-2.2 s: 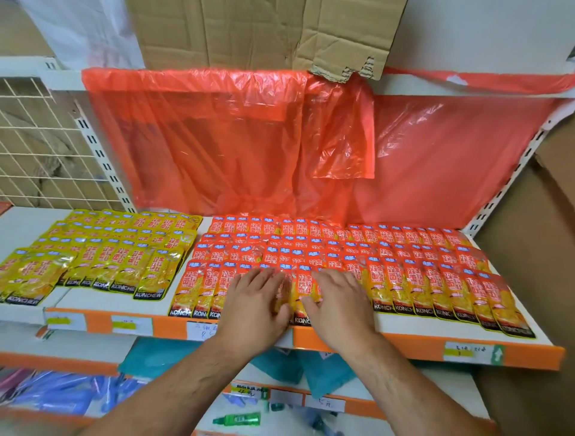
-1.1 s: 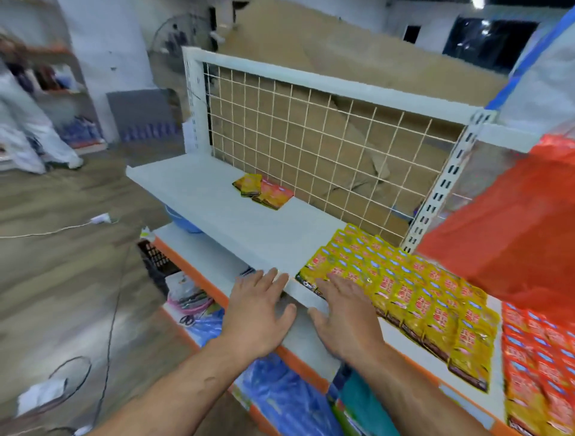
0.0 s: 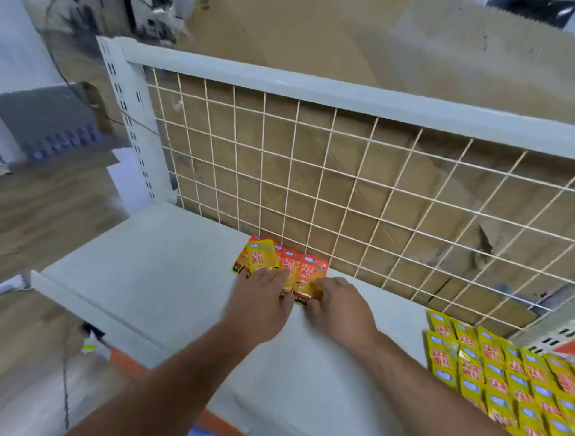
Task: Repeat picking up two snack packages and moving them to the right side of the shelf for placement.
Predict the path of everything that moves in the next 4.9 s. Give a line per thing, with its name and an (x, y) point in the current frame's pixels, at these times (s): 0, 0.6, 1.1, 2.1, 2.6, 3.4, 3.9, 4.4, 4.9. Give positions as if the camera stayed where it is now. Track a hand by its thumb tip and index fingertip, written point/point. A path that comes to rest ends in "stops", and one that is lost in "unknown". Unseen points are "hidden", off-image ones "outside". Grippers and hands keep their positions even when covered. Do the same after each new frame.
red snack packet: (309, 277) (307, 284) (318, 289) outside outside outside outside outside outside
red snack packet: (289, 269) (291, 260) (307, 293) (413, 431) outside outside outside outside outside
left hand: (287, 296)/(280, 280) (278, 289)/(285, 267) (299, 307)/(302, 285) outside outside outside outside outside outside
right hand: (311, 300)/(314, 295) (295, 285)/(318, 282) (302, 310)/(320, 301) outside unknown

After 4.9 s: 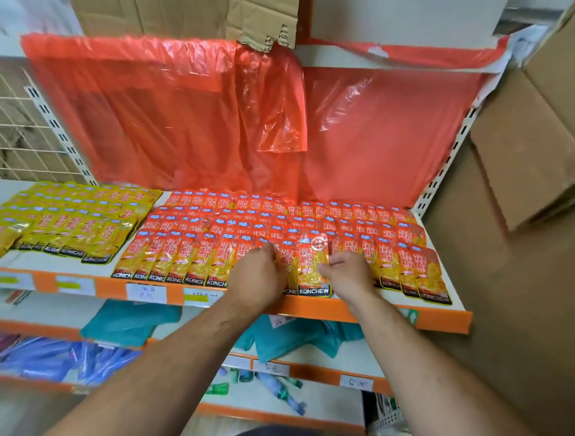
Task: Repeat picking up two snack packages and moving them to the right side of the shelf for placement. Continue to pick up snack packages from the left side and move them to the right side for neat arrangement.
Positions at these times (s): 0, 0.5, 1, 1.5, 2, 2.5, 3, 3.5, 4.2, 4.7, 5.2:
red snack packet: (314, 264) (312, 267) (309, 267) (263, 261) hidden hidden hidden hidden hidden hidden hidden
red snack packet: (287, 266) (286, 267) (286, 266) (243, 260) hidden hidden hidden hidden hidden hidden hidden
left hand: (282, 259)/(274, 256) (281, 269)/(280, 267) (281, 270)/(279, 275) (233, 277)/(228, 249) (2, 306)/(16, 276) outside outside outside outside outside outside
right hand: (317, 263)/(325, 262) (315, 268)/(328, 274) (314, 270)/(320, 263) (258, 273)/(266, 246) (42, 294)/(61, 267) outside outside outside outside outside outside

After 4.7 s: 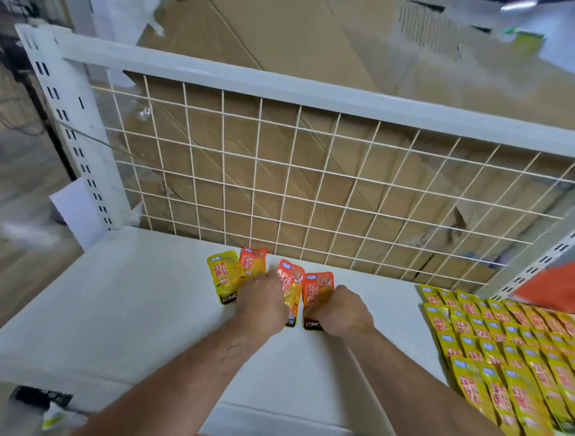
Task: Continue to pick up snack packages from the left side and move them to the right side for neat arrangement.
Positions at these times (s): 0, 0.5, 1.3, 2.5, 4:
red snack packet: (316, 297) (365, 315) outside outside outside
red snack packet: (290, 289) (327, 317) outside outside outside
left hand: (283, 304)/(272, 276) (323, 331)/(324, 336) outside outside outside
right hand: (309, 310)/(324, 308) (372, 330)/(384, 332) outside outside outside

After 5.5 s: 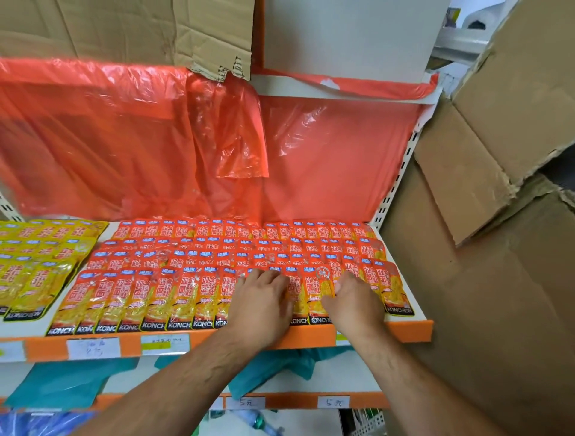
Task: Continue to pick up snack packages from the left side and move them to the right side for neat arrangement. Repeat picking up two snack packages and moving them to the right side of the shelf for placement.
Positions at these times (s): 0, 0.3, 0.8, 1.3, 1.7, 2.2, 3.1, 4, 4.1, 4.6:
red snack packet: (318, 293) (296, 286) hidden hidden hidden hidden hidden hidden hidden hidden
red snack packet: (295, 293) (280, 294) hidden hidden hidden hidden hidden hidden hidden hidden
left hand: (292, 295)/(289, 282) (265, 298)/(254, 273) (125, 342)/(111, 316) outside outside outside outside outside outside outside
right hand: (327, 293)/(339, 291) (288, 294)/(292, 267) (159, 331)/(159, 294) outside outside outside outside outside outside outside

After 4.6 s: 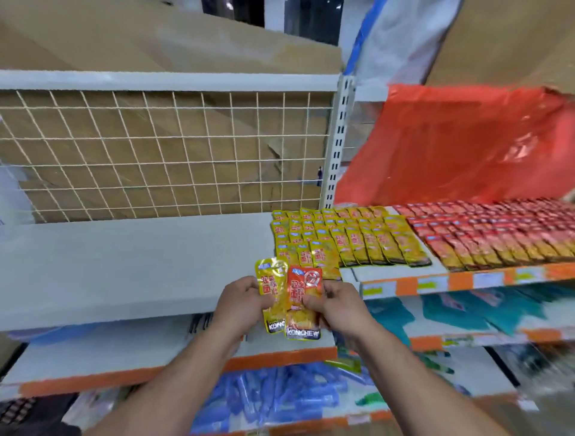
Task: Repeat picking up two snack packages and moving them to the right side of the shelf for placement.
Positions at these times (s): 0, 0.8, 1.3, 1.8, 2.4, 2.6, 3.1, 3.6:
red snack packet: (305, 302) (370, 251) (396, 254) (545, 288) outside outside outside outside
yellow snack packet: (273, 294) (348, 260) (362, 230) hidden hidden hidden hidden hidden
left hand: (275, 301)/(274, 296) (341, 259)/(335, 258) (373, 254)/(370, 239) (515, 286)/(505, 264) outside outside outside outside
right hand: (304, 300)/(315, 306) (371, 247)/(390, 246) (398, 250)/(420, 249) (553, 283)/outside outside outside outside outside

